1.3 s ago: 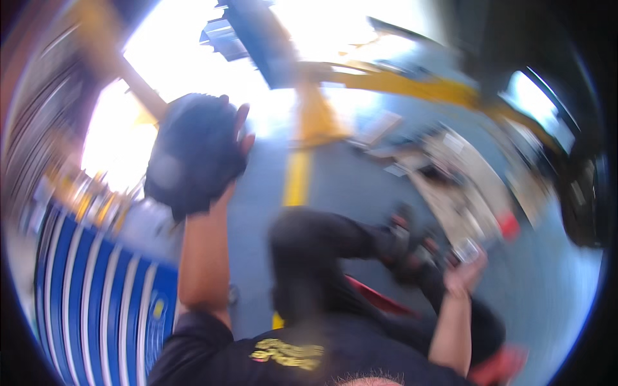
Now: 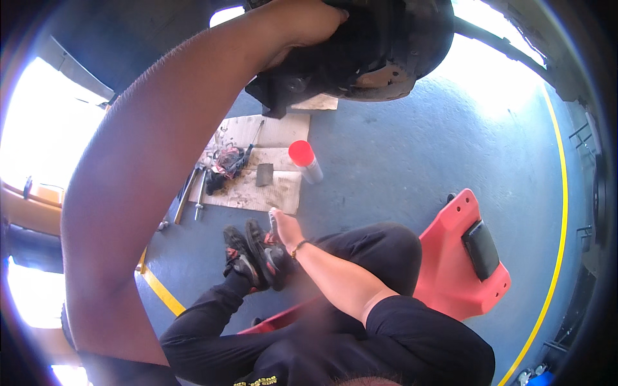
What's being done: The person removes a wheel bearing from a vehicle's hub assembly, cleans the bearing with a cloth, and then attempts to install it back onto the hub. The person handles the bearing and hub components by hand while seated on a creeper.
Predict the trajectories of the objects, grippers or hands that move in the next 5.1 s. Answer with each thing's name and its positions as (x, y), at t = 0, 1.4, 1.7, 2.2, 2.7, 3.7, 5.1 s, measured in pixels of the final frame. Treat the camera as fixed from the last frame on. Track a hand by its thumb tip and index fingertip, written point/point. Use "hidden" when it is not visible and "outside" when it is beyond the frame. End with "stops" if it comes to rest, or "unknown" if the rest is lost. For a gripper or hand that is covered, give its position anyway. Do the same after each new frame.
black cloth rag: (323, 53) (249, 94) (281, 80) (250, 53) (290, 77) (221, 103) (278, 116)
left hand: (345, 15)/(328, 28) (303, 82)/(299, 52) (335, 41)/(325, 43) (328, 36)/(315, 21) (326, 29)/(328, 21) (256, 54)/(254, 46) (270, 65)/(301, 89)
right hand: (276, 207)/(271, 224) (268, 213)/(264, 230) (263, 209)/(259, 227) (265, 214)/(260, 233) (263, 211)/(258, 228) (271, 211)/(263, 228) (276, 210)/(267, 223)

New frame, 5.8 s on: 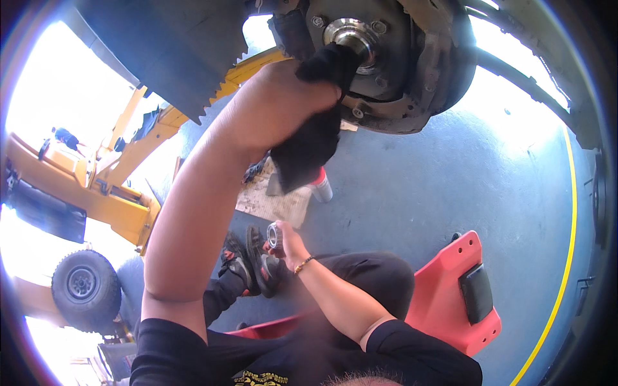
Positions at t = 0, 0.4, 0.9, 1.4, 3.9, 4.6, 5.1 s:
black cloth rag: (311, 130) (268, 80) (375, 51) (392, 89) (272, 225) (294, 196) (294, 196)
tapered roller bearing: (274, 236) (274, 238) (275, 242) (278, 248) (296, 247) (328, 208) (348, 208)
left hand: (330, 89)/(325, 84) (289, 42)/(282, 29) (342, 89)/(356, 49) (359, 87)/(370, 65) (251, 209)/(254, 216) (325, 233)/(319, 206) (340, 247)/(337, 235)
right hand: (279, 222)/(269, 234) (279, 222)/(268, 236) (279, 226)/(270, 241) (282, 234)/(273, 244) (301, 231)/(293, 244) (361, 188)/(324, 183) (381, 194)/(340, 184)

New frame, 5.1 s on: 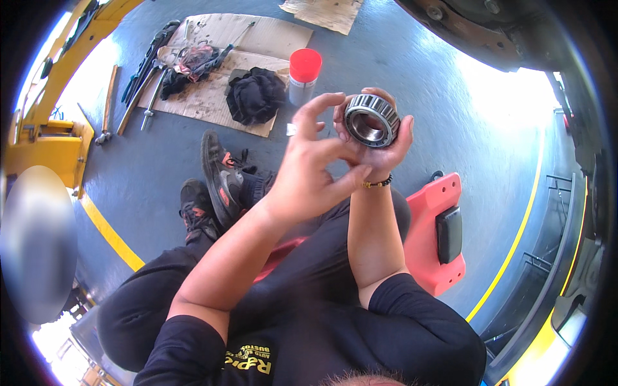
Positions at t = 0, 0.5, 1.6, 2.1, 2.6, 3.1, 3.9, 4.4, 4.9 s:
tapered roller bearing: (371, 121) (339, 127) outside outside outside outside outside outside outside
left hand: (357, 171)/(357, 154) (329, 134)/(332, 95) unknown
right hand: (416, 114)/(367, 87) (365, 115)/(336, 85) (323, 103)/(309, 88) (295, 105)/(286, 95) (275, 117)/(266, 107) (258, 131)/(253, 120) (258, 135)/(253, 124) (253, 143)/(249, 132) (258, 136)/(256, 126)

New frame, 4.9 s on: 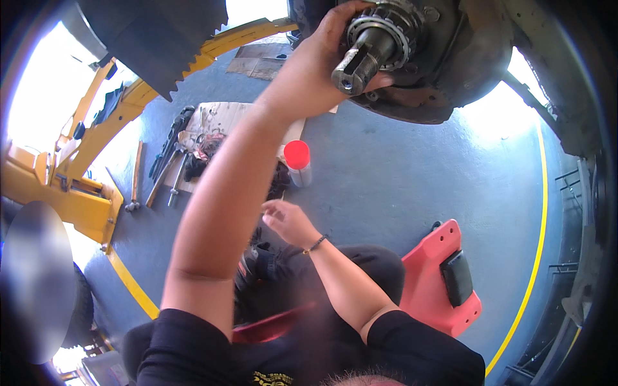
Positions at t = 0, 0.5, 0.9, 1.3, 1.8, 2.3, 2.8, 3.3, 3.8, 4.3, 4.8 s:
tapered roller bearing: (380, 39) (398, 31) (392, 72) (404, 49) (405, 43) (408, 40) (404, 36) (397, 53) (343, 192) (352, 226) (362, 250)
left hand: (386, 83)/(366, 5) (375, 37)/(380, 18) (364, 75)/(382, 50) (376, 53)/(382, 38) (377, 49)/(383, 29) (384, 49)/(391, 32) (382, 45)/(385, 21) (383, 43)/(398, 35) (369, 63)/(398, 26) (382, 59)/(393, 23) (364, 55)/(366, 27)
right hand: (265, 217)/(264, 208) (415, 47)/(425, 44) (410, 90)/(420, 77) (424, 69)/(430, 57) (426, 65)/(432, 52) (427, 58)/(433, 47) (417, 49)/(424, 38) (410, 62)/(423, 47) (370, 221)/(383, 169) (396, 258)/(391, 207) (418, 281)/(399, 224)

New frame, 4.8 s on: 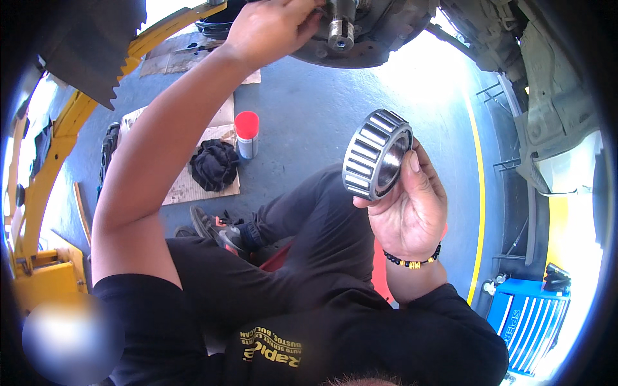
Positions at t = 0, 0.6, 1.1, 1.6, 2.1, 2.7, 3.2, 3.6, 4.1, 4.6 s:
tapered roller bearing: (378, 154) (309, 104) (83, 188) (116, 215) (90, 227) (199, 163) (242, 160) (234, 162) (233, 170) (230, 190)
dark gray sandpaper sheet: (43, 145) (43, 145) (43, 145) (43, 145) (111, 159) (247, 162) (296, 142) (303, 171) (292, 176) (284, 161)
left hand: (314, 23)/(317, 0) (298, 152)/(312, 133) (80, 206)/(86, 192) (115, 219)/(118, 222) (90, 225)/(84, 215) (221, 169)/(213, 162) (271, 172)/(268, 153) (256, 165)/(259, 145) (260, 177)/(256, 172) (250, 164)/(253, 169)
right hand: (422, 159)/(397, 128) (338, 128)/(310, 108) (220, 195)/(219, 194) (70, 167)/(62, 159) (125, 137)/(125, 131) (269, 153)/(263, 128) (318, 150)/(318, 136) (340, 159)/(322, 160) (330, 159)/(318, 146) (312, 158)/(330, 155)

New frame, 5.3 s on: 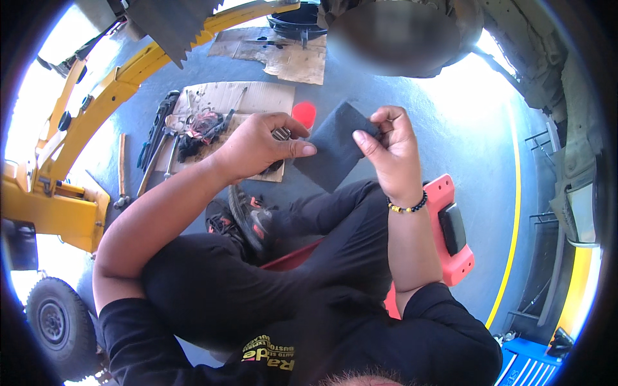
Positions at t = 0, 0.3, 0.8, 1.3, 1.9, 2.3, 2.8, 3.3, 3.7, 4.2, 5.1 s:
tapered roller bearing: (281, 134) (283, 136) (293, 146) (298, 142) (276, 133) (284, 137) (289, 135) (285, 132) (280, 129) (290, 136) (274, 137)
dark gray sandpaper sheet: (336, 146) (320, 154) (340, 145) (356, 147) (334, 162) (308, 158) (315, 140) (304, 139) (304, 136) (329, 162) (298, 187)
left hand: (307, 149)/(302, 140) (311, 148)/(305, 142) (318, 160)/(312, 143) (324, 159)/(320, 141) (261, 90)/(298, 104) (279, 92)/(310, 107) (284, 100)/(306, 105) (273, 99)/(301, 101) (273, 97)/(294, 95) (277, 96)/(300, 91) (266, 92)/(282, 96)
right hand: (357, 131)/(372, 117) (340, 142)/(339, 110) (359, 151)/(336, 144) (362, 163)/(352, 143) (334, 169)/(331, 148) (305, 179)/(305, 158) (308, 167)/(322, 142) (303, 142)/(305, 123) (301, 137)/(308, 110) (351, 159)/(376, 114) (300, 261)/(292, 146)

